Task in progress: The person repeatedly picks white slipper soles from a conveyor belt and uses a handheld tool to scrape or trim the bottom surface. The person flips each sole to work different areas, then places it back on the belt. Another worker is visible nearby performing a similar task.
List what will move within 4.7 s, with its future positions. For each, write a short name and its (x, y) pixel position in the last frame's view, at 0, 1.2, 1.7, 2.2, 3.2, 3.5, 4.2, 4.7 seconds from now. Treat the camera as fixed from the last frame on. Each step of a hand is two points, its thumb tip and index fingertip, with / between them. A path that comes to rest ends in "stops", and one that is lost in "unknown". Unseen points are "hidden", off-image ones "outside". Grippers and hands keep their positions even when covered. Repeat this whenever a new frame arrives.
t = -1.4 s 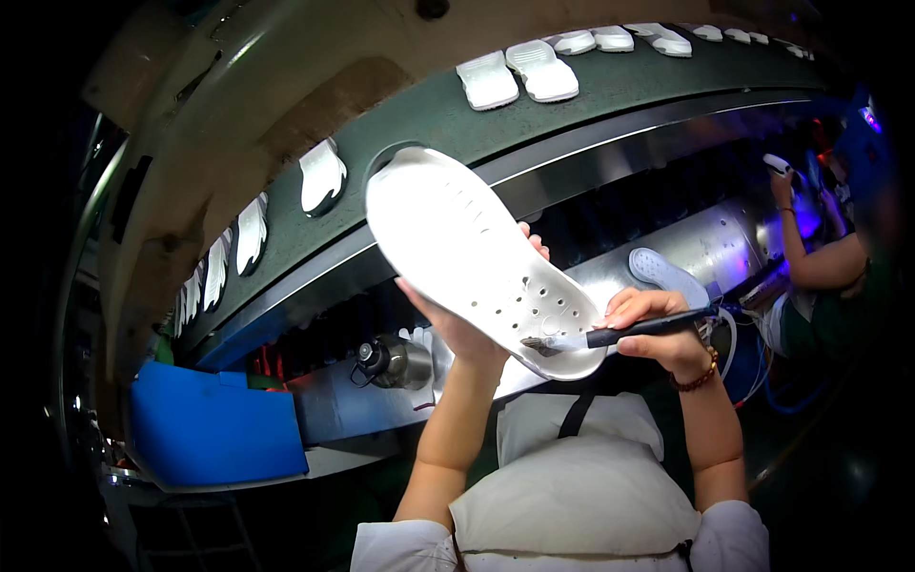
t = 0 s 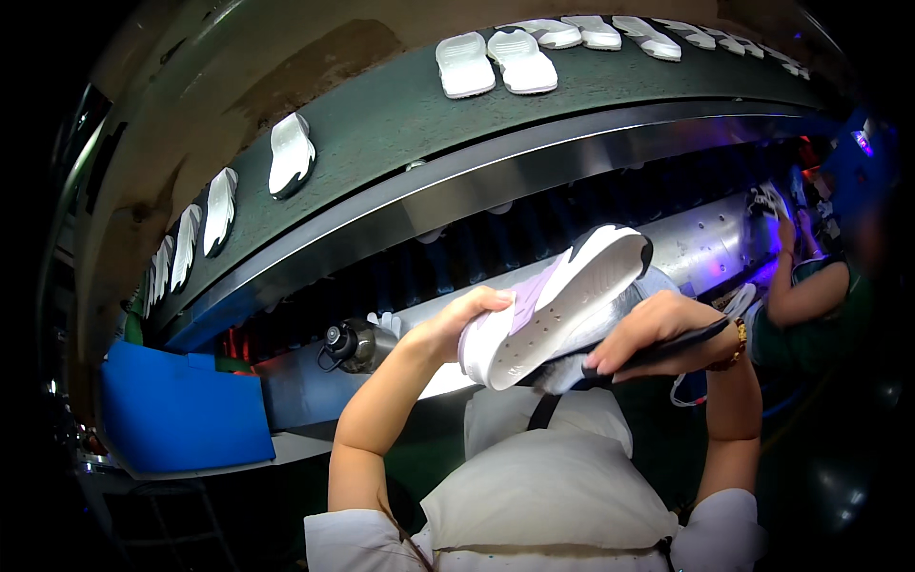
black-handled brush with hose: (615, 363) (607, 395) (590, 361) (581, 333) (617, 356) (640, 336) (622, 311) (640, 308)
white shoe sole with black toe: (558, 307) (505, 302) (472, 273) (509, 209) (594, 283) (587, 304) (583, 289) (509, 200)
left hand: (504, 296)/(535, 307) (424, 263)/(503, 232) (373, 268)/(453, 211) (432, 286)/(521, 236) (539, 263)/(558, 276) (552, 286)/(553, 297) (525, 286)/(553, 287) (443, 241)/(479, 220)
right hand: (618, 377)/(606, 366) (591, 396)/(591, 386) (584, 376)/(576, 359) (581, 349)/(577, 326) (614, 370)/(605, 360) (627, 350)/(615, 344) (623, 324)/(616, 307) (638, 311)/(636, 300)

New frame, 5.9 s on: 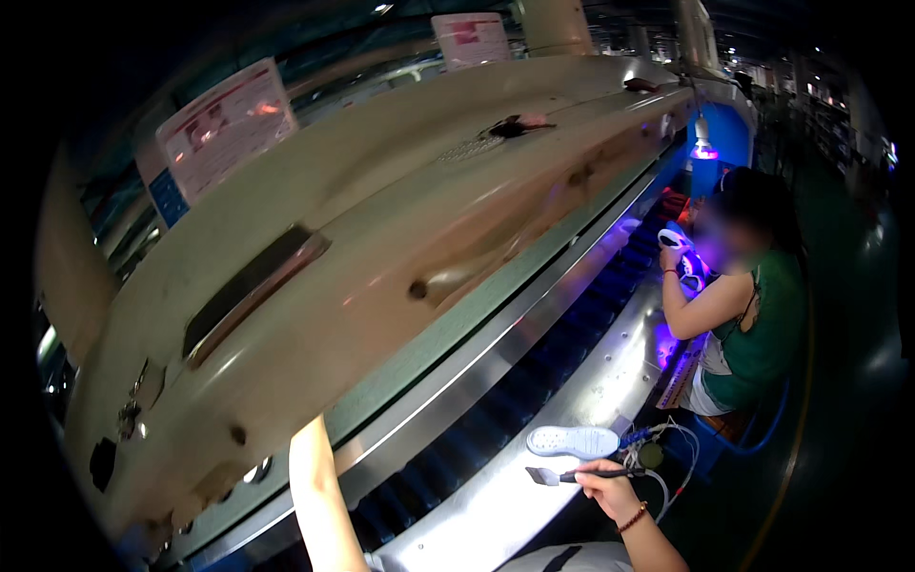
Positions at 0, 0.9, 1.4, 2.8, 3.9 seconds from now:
black-handled brush with hose: (579, 476) (588, 461) (547, 490) (516, 538) (532, 533)
white shoe sole with black toe: hidden (388, 380) (382, 562) (435, 558) (379, 538)
left hand: (370, 390)/(338, 367) (393, 388)/(382, 393) outside/(427, 529) (402, 533)/(451, 497) (336, 534)/(384, 479)
right hand: (580, 477)/(579, 471) (586, 464)/(586, 456) (554, 491)/(543, 479) (495, 559)/(484, 548) (527, 547)/(516, 536)

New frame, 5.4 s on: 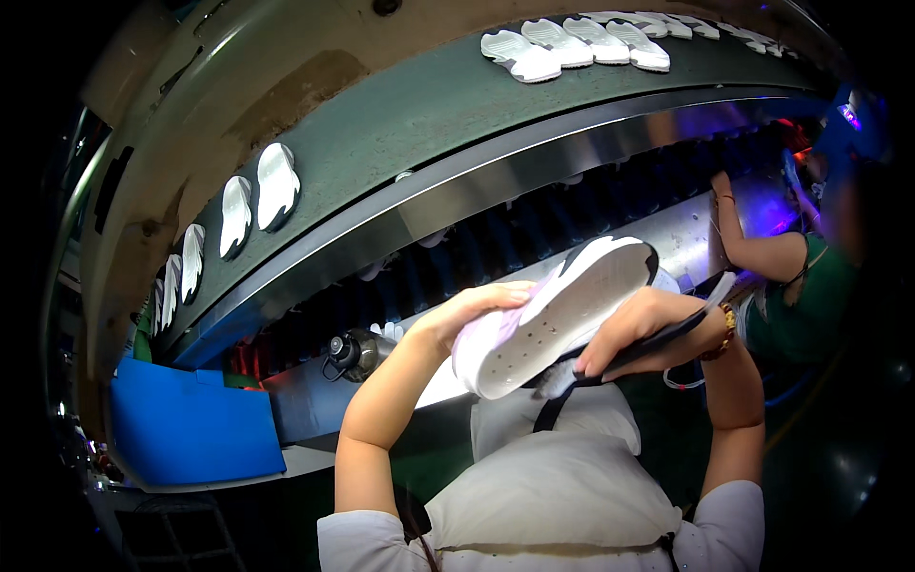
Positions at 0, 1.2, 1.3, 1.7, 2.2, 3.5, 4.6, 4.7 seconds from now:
black-handled brush with hose: (615, 360) (593, 390) (607, 325) (597, 348) (576, 339) (629, 334) (612, 322) (616, 329)
white shoe sole with black toe: (555, 317) (506, 293) (512, 293) (478, 269) (479, 231) (580, 301) (553, 258) (548, 247)
left hand: (527, 297)/(553, 293) (433, 265)/(506, 238) (441, 263)/(517, 234) (395, 260)/(471, 214) (428, 289)/(500, 237) (541, 283)/(552, 294) (503, 270)/(533, 262) (487, 264)/(518, 252)
right hand: (610, 380)/(596, 371) (581, 395)/(578, 384) (589, 342)/(588, 325) (588, 363)/(581, 347) (577, 357)/(574, 334) (623, 346)/(611, 341) (611, 306)/(611, 292) (621, 316)/(619, 301)

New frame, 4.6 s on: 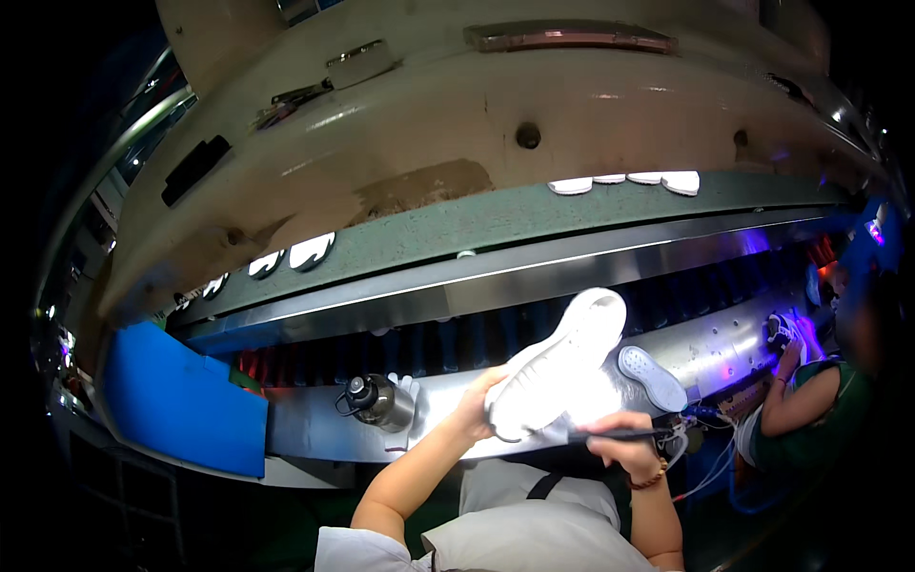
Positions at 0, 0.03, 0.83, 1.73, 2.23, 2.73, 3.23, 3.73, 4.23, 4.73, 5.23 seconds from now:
black-handled brush with hose: (600, 433) (602, 442) (650, 417) (635, 403) (618, 358) (598, 431) (611, 390) (614, 429) (604, 441) (607, 421) (599, 426)
white shoe sole with black toe: (558, 365) (555, 354) (387, 233) stops
white shoe sole with black toe: (570, 186) (570, 186) hidden (550, 399) (582, 404) (548, 395) (566, 406) (562, 400) (551, 368) (563, 348) (564, 331)
left hand: (509, 364)/(540, 361) (495, 356)/(529, 350) (577, 174)/(563, 157) (510, 364)/(568, 373) (527, 373)/(588, 371) (493, 365)/(558, 366) (522, 364)/(585, 365) (507, 361)/(572, 352) (467, 343)/(557, 325) (467, 341)/(558, 309) (480, 351)/(563, 328)
right hand: (604, 419)/(607, 405) (609, 431)/(612, 416) (648, 423)/(652, 407) (638, 408)/(639, 393) (611, 360)/(611, 350) (590, 436)/(587, 421) (597, 407)/(598, 391) (602, 438)/(601, 424) (606, 448)/(605, 432) (607, 432)/(609, 415) (594, 447)/(592, 429)

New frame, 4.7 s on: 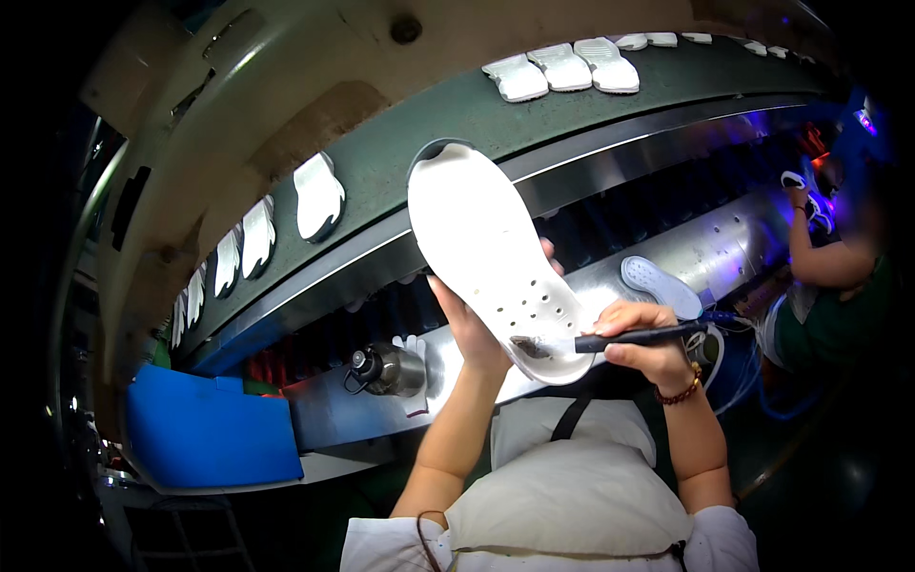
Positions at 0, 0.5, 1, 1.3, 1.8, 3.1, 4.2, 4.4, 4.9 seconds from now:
black-handled brush with hose: (600, 342) (591, 349) (617, 382) (619, 377) (620, 382) (593, 392) (604, 367) (604, 349) (625, 339)
white shoe sole with black toe: (496, 263) (495, 246) (569, 289) (571, 322) (547, 322) (506, 294) (538, 234) (583, 243) (600, 307)
left hand: (422, 288)/(514, 230) (440, 295)/(528, 249) (529, 300)/(558, 289) (533, 319)/(561, 305) (489, 307)/(526, 310) (431, 276)/(510, 239) (481, 281)/(524, 256) (522, 276)/(553, 260) (571, 294)/(586, 309)
right hand: (603, 354)/(600, 334) (590, 374)/(583, 354) (613, 391)/(599, 376) (619, 387)/(605, 374) (620, 391)/(608, 381) (596, 382)/(590, 365) (608, 368)/(598, 350) (614, 363)/(601, 348) (631, 359)/(617, 348)

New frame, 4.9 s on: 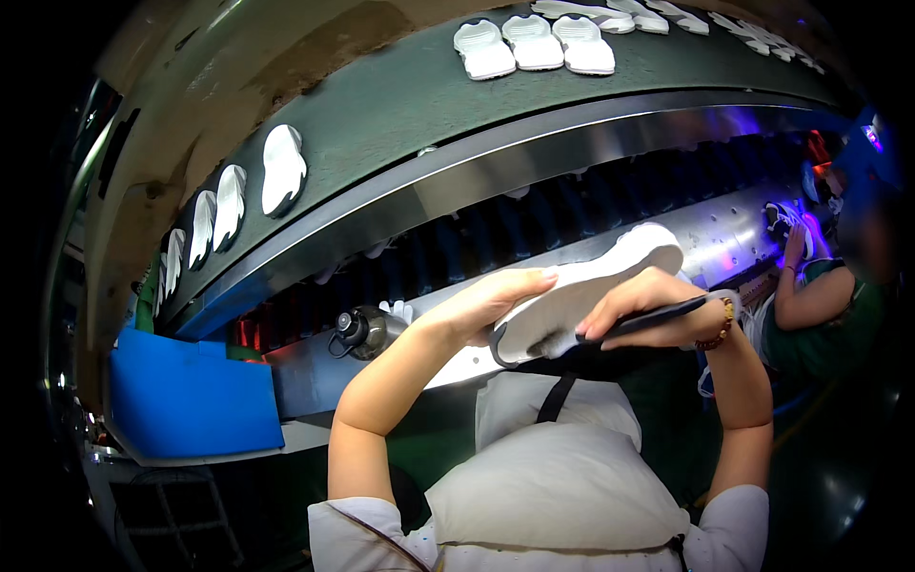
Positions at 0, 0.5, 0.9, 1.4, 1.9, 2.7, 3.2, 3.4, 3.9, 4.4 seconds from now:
black-handled brush with hose: (608, 330) (644, 308) (617, 301) (622, 330) (666, 289) (692, 288) (678, 266) (676, 266) (658, 258) (671, 263)
white shoe sole with black toe: (583, 293) (564, 303) (573, 285) (550, 256) (363, 126) stops
white shoe sole with black toe: (483, 50) (483, 50) (483, 50) (483, 50) (483, 50) (483, 50) hidden hidden hidden (504, 163)
white shoe sole with black toe: (583, 46) (583, 46) (583, 46) (583, 46) (583, 46) (553, 36) hidden hidden hidden (674, 52)
left hand: (554, 276)/(569, 291) (533, 281)/(545, 297) (521, 274)/(554, 279) (484, 258)/(517, 255) (493, 75)/(477, 74) (542, 54)/(497, 38) (566, 54)/(543, 33) (550, 61)/(527, 39) (457, 99)/(436, 84) (488, 256)/(490, 223)
right hand: (613, 352)/(598, 339) (639, 325)/(628, 311) (618, 307)/(610, 292) (624, 327)/(617, 319) (676, 286)/(669, 281) (697, 283)/(692, 281) (683, 265)/(678, 263) (680, 262)/(676, 261) (663, 252)/(658, 251) (673, 269)/(672, 256)

